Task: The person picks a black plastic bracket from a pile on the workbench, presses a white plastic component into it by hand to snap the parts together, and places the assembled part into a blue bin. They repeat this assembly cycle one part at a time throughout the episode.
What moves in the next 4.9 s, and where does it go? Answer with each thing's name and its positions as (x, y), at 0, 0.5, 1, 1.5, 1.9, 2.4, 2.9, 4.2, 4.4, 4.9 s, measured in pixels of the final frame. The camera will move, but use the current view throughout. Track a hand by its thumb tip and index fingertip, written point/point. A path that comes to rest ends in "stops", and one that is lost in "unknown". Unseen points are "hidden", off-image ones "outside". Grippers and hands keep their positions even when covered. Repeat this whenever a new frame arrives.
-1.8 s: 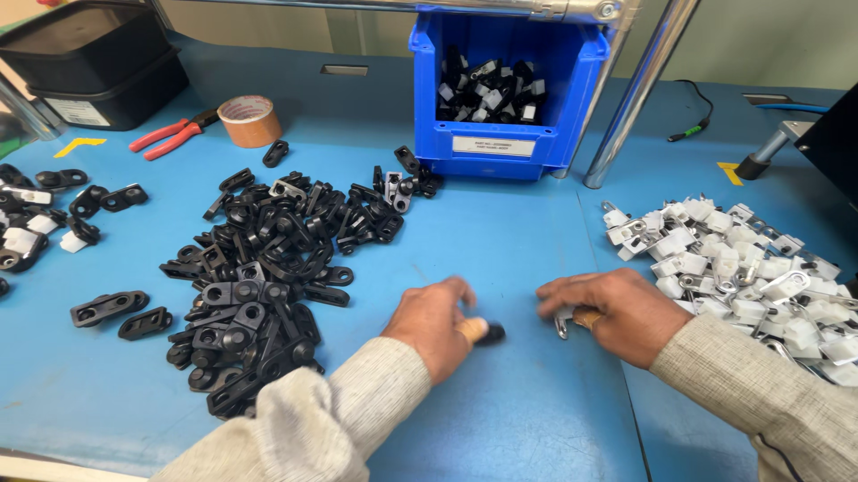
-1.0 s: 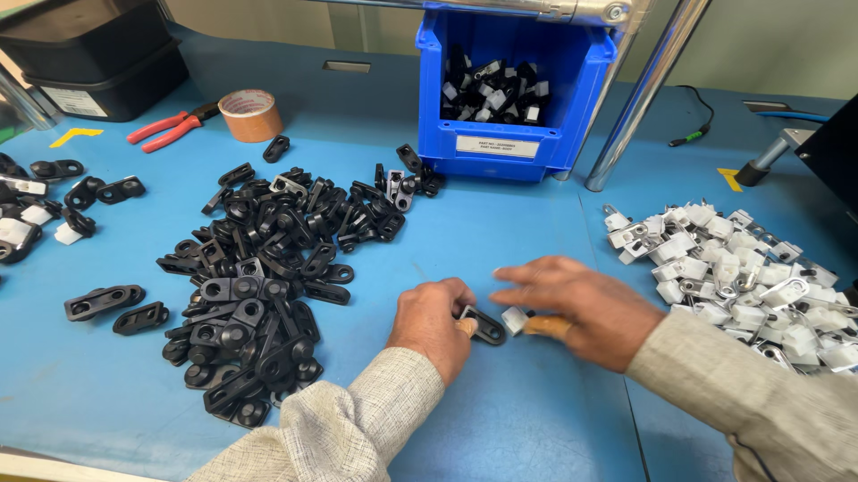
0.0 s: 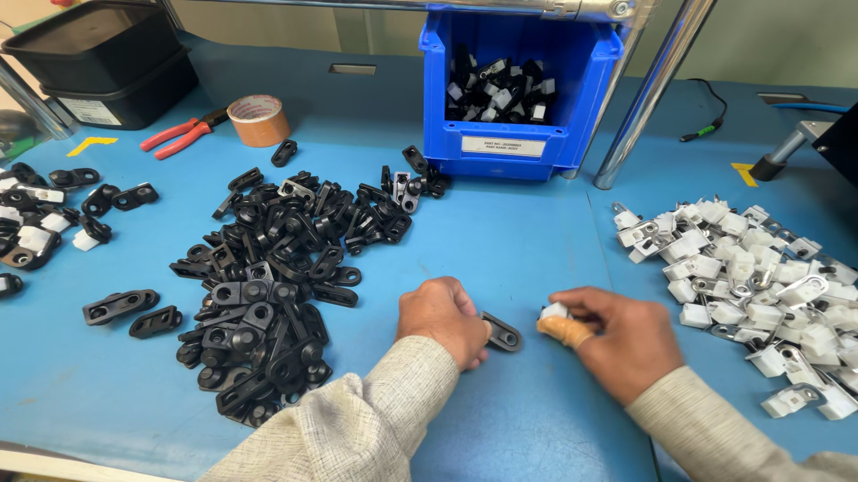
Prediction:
white plastic component with metal tab: (554, 313) (525, 322) (519, 321) (512, 329) (509, 318) (506, 314) (502, 329) (493, 312) stops
left hand: (480, 330)/(475, 323) (494, 334)/(485, 327) (499, 339)/(485, 347) (481, 321)/(491, 327) (493, 321)/(489, 325) (473, 327)/(483, 333) (469, 331)/(483, 338) (486, 325)/(483, 345) (483, 339)/(465, 327) (505, 334)/(474, 326)
right hand: (549, 327)/(558, 299) (529, 341)/(526, 300) (528, 342)/(523, 306) (530, 342)/(513, 314) (511, 334)/(502, 300) (507, 329)/(501, 302) (512, 339)/(499, 317) (520, 322)/(495, 299) (501, 322)/(496, 296) (503, 318)/(496, 301)

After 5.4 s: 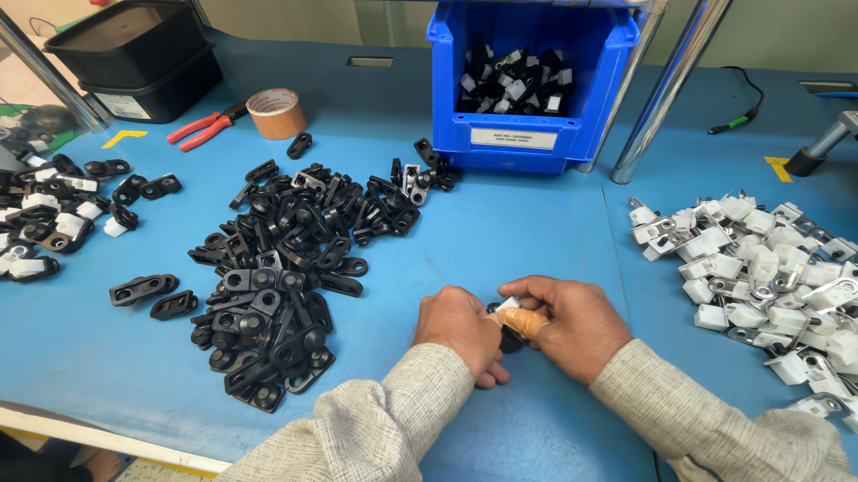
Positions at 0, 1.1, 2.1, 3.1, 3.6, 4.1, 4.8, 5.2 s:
black plastic bracket: (505, 332) (493, 320) (503, 323) (509, 323) (513, 327) (506, 327) (530, 330) (525, 296)
white plastic component with metal tab: (508, 307) (508, 311) (506, 326) (499, 321) (504, 322) (511, 322) (533, 329) (526, 300)
left hand: (489, 324)/(495, 338) (513, 346)/(495, 308) (507, 345)/(497, 309) (507, 335)/(499, 305) (513, 334)/(501, 313) (530, 334)/(505, 320) (533, 338)/(536, 339) (518, 316)/(532, 315)
right hand: (513, 319)/(504, 290) (512, 318)/(511, 307) (542, 330)/(520, 316) (534, 347)/(533, 326) (543, 322)/(528, 327) (544, 319)/(526, 317) (536, 298)/(535, 294) (539, 309)/(534, 322)

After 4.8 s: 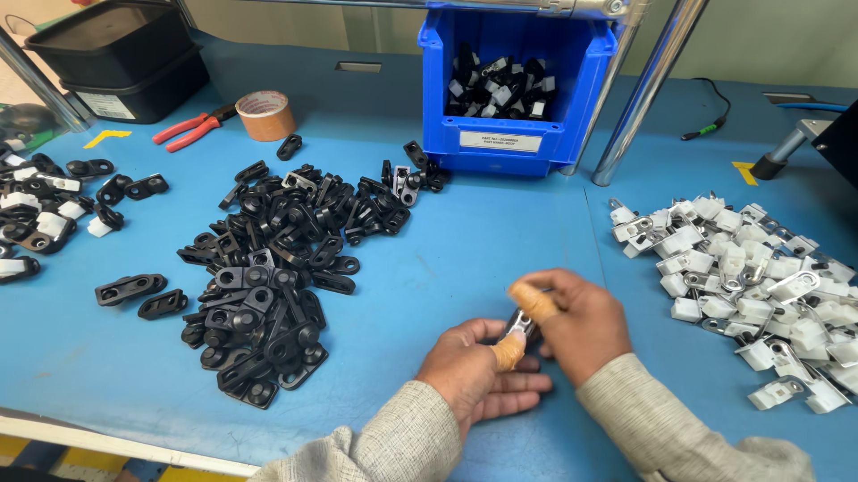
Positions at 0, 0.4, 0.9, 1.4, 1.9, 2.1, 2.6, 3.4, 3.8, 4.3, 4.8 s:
black plastic bracket: (517, 328) (512, 295) (488, 302) (505, 320) (510, 326) (508, 321) (501, 318) (493, 310) (492, 305) (512, 328) (538, 160)
white plastic component with metal tab: (520, 327) (513, 299) (490, 304) (510, 325) (515, 330) (512, 325) (503, 324) (494, 315) (492, 310) (518, 327) (532, 152)
left hand: (520, 335)/(523, 337) (506, 313)/(519, 313) (484, 317)/(493, 316) (513, 338)/(510, 333) (520, 342)/(508, 337) (517, 335)/(506, 334) (507, 334)/(497, 331) (502, 319)/(500, 332) (491, 306)/(499, 328) (528, 360)/(501, 306) (473, 334)/(456, 307)
right hand: (523, 297)/(521, 293) (526, 308)/(520, 321) (515, 335)/(500, 319) (543, 312)/(525, 303) (526, 301)/(522, 309) (538, 289)/(524, 307) (536, 318)/(513, 309) (507, 358)/(498, 336) (507, 369)/(502, 322) (540, 321)/(531, 308) (558, 172)/(559, 151)

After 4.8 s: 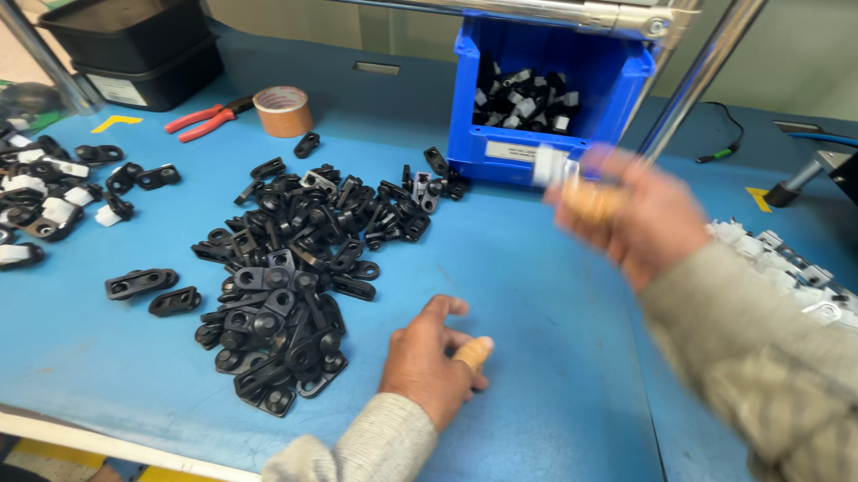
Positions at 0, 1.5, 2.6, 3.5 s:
black plastic bracket: hidden (500, 332) (528, 359) (510, 357)
white plastic component with metal tab: hidden (815, 426) (594, 339) (537, 354)
left hand: (483, 345)/(466, 317) (493, 322)/(483, 293) (522, 342)/(508, 340) (500, 347)/(504, 358)
right hand: (579, 188)/(579, 167) (783, 428)/(802, 384) (579, 351)/(595, 325) (549, 378)/(533, 340)

